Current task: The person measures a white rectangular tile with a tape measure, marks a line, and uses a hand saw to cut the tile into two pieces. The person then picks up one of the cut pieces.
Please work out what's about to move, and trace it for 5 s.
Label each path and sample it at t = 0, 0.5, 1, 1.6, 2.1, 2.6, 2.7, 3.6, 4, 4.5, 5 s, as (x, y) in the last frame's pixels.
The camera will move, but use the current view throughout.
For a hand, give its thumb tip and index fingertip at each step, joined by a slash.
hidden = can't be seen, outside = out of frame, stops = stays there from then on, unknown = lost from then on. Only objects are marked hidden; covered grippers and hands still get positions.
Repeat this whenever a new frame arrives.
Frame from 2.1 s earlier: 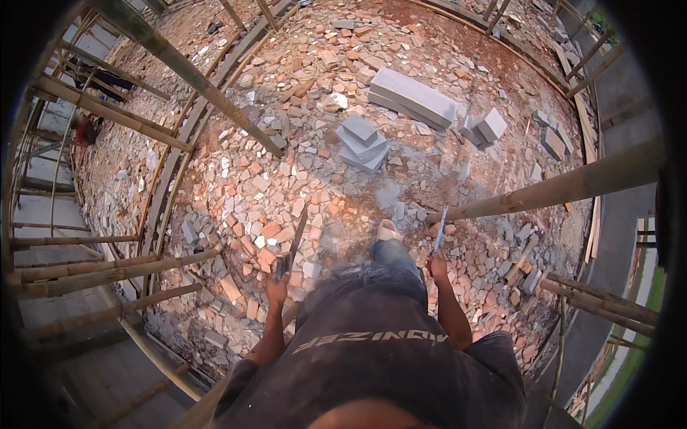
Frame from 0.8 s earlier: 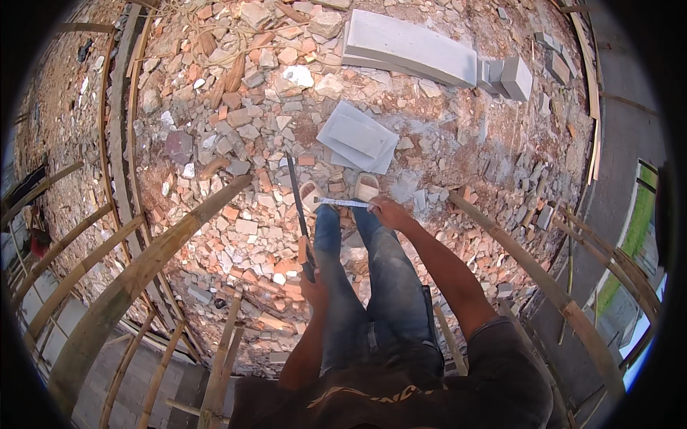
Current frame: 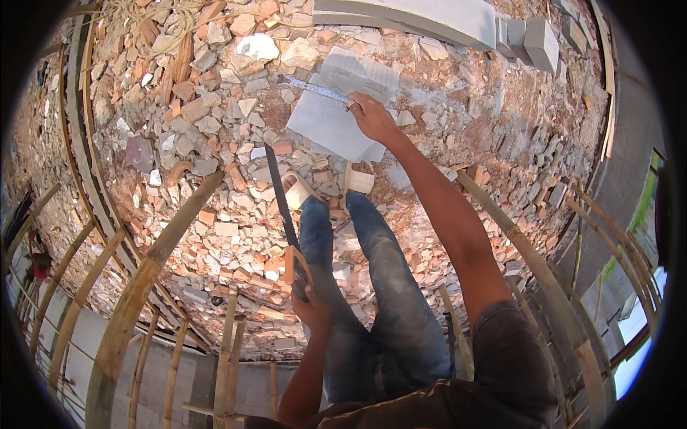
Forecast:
hand saw with orange handle: (288, 220) (293, 229) (290, 235) (290, 235) (288, 231) (275, 208) (267, 212) (94, 61) outside outside outside
red tape measure: (351, 104) (353, 130) (355, 129) (388, 157) (384, 156) (399, 201) (422, 222) (511, 131) (459, 30) (429, 7) (450, 22)
small grey block offcut: (360, 77) (360, 39) stops
left hand: (308, 285)/(304, 283) (314, 290)/(309, 288) (313, 292)/(314, 293) (307, 292)/(305, 293) (303, 289)/(300, 290) (285, 273)/(278, 268) (276, 275)/(274, 270) (93, 212)/(95, 213) outside/(149, 11) outside outside
right hand: (351, 102)/(348, 101) (352, 134)/(359, 131) (355, 133)/(362, 131) (383, 157)/(390, 155) (383, 155)/(386, 155) (400, 203)/(402, 201) (425, 224)/(426, 223) (521, 129)/(519, 136) (466, 21)/(467, 29) (427, 1)/(434, 6) (447, 22)/(455, 23)

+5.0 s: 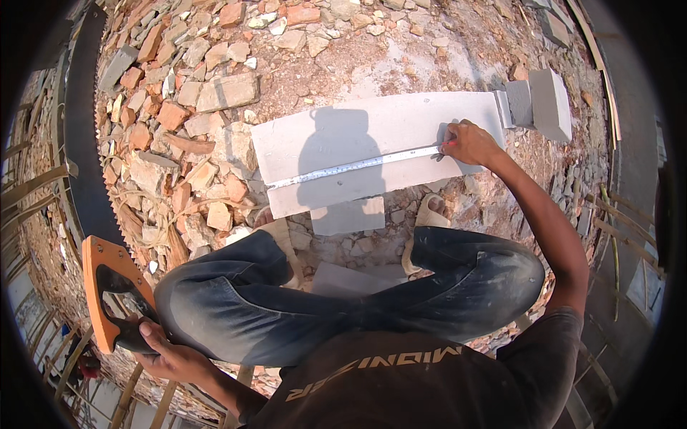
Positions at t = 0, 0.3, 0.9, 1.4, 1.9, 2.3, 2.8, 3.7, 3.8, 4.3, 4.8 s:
hand saw with orange handle: (90, 198) (94, 169) (167, 100) (219, 119) (254, 138) (464, 163) (576, 260) (454, 273) (455, 271) (455, 265) (458, 265)
red tape measure: (447, 142) (483, 130) (503, 130) (493, 128) (487, 130) (507, 144) stops
left hand: (136, 323)/(132, 314) (128, 307)/(129, 292) (168, 313)/(156, 287) (217, 306)/(202, 281) (242, 312)/(228, 289) (451, 265)/(442, 238) (507, 272)/(510, 262) (413, 149)/(410, 121) (414, 145)/(412, 118) stops
right hand: (444, 150)/(452, 140) (481, 136)/(488, 129) (499, 136)/(505, 131) (488, 129)/(487, 123) (486, 122)/(487, 113) (510, 269)/(491, 220) (539, 339)/(541, 332) (466, 369)/(467, 367) (465, 368)/(465, 366) (468, 363)/(467, 364) (469, 361)/(469, 358)

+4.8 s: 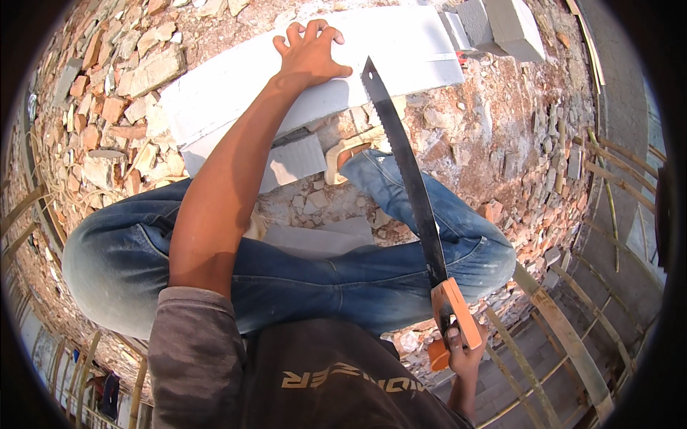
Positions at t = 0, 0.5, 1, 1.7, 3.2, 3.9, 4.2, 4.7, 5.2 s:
right hand: (451, 328)/(452, 324) (450, 331)/(450, 323) (459, 328)/(462, 319) (455, 326)/(458, 319) (453, 326)/(456, 311) (453, 325)/(457, 310) (449, 322)/(451, 315) (446, 324)/(446, 326) (447, 326)/(446, 329)

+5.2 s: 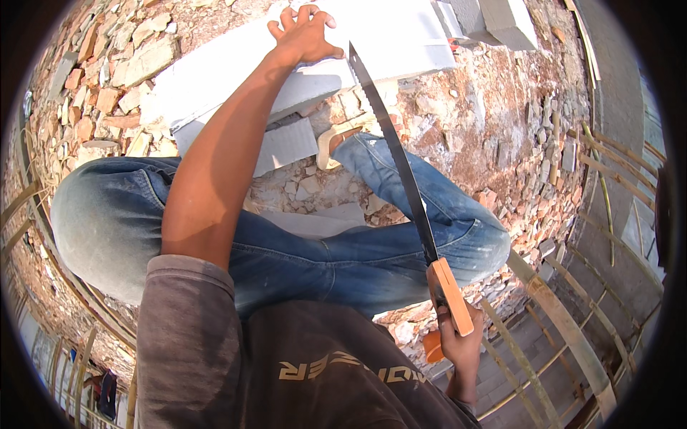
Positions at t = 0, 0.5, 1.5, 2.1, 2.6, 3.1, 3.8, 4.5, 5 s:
hand saw with orange handle: (411, 189) (414, 199) (505, 222) (504, 124) stops
red tape measure: (452, 44) (452, 44) (452, 44) (452, 44) (456, 43) outside outside hidden hidden
left hand: (335, 57)/(328, 25) (335, 57)/(328, 25) (311, 38)/(310, 27) (93, 171)/(91, 136) (97, 325)/(98, 309) (82, 297)/(82, 279) (74, 301)/(78, 281) (154, 134)/(152, 141) (178, 107)/(173, 127)
right hand: (443, 309)/(442, 313) (444, 321)/(442, 323) (485, 234)/(492, 230) (447, 127)/(457, 107) (465, 56)/(461, 39) (451, 37)/(440, 6) (561, 16)/(546, 7) (444, 115)/(442, 109) (441, 45)/(439, 49)

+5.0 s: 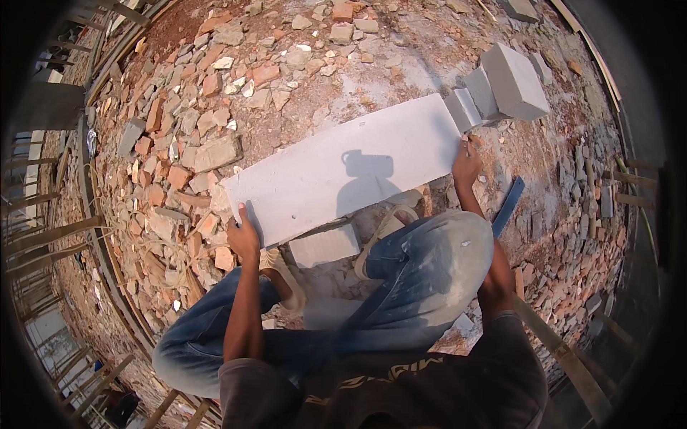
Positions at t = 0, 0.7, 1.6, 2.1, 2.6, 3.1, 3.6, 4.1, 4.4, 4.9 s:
hand saw with orange handle: (507, 209) (507, 209) (564, 231) (397, 141) (368, 180) (354, 185) (355, 187) (347, 182) (354, 183) (345, 184)
long white rectangular block: (346, 166) (340, 152) stops
left hand: (243, 203)/(239, 215) (239, 186)/(223, 198) (355, 160)/(335, 136) (354, 156)/(336, 133) (353, 151)/(335, 128) (356, 149)/(338, 127) stops
right hand: (462, 137)/(462, 138) (449, 184)/(460, 179) (533, 316)/(530, 317) (448, 233)/(448, 238) (417, 234)/(421, 230) (414, 232)/(418, 230) (417, 235)/(423, 233) (411, 226)/(416, 222) (411, 231)/(416, 233) (407, 226)/(409, 224)

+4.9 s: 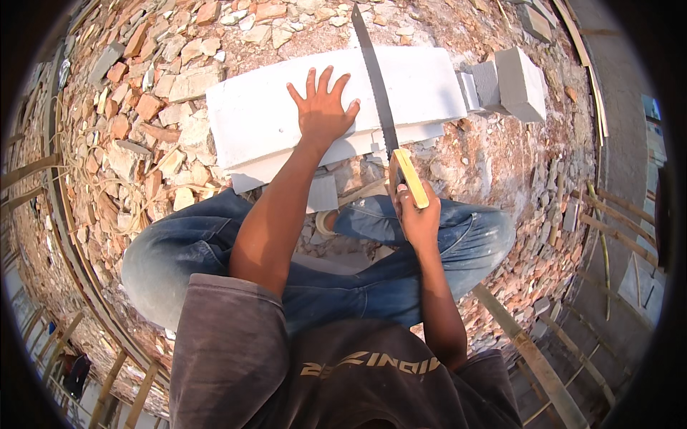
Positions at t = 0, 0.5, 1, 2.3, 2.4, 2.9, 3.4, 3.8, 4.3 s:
hand saw with orange handle: (385, 118) (386, 119) (383, 129) (408, 187) (410, 196) (419, 223) (428, 247) (442, 213) (396, 83)
left hand: (355, 102)/(347, 75) (362, 91)/(363, 65) (355, 92)/(353, 67) unknown
right hand: (401, 187)/(400, 187) (398, 186)/(399, 187) (390, 185)/(391, 190) (423, 264)/(421, 263) (425, 276)/(424, 276) (435, 306)/(433, 306) (446, 328)/(445, 331) (463, 304)/(463, 309) (418, 156)/(419, 164)

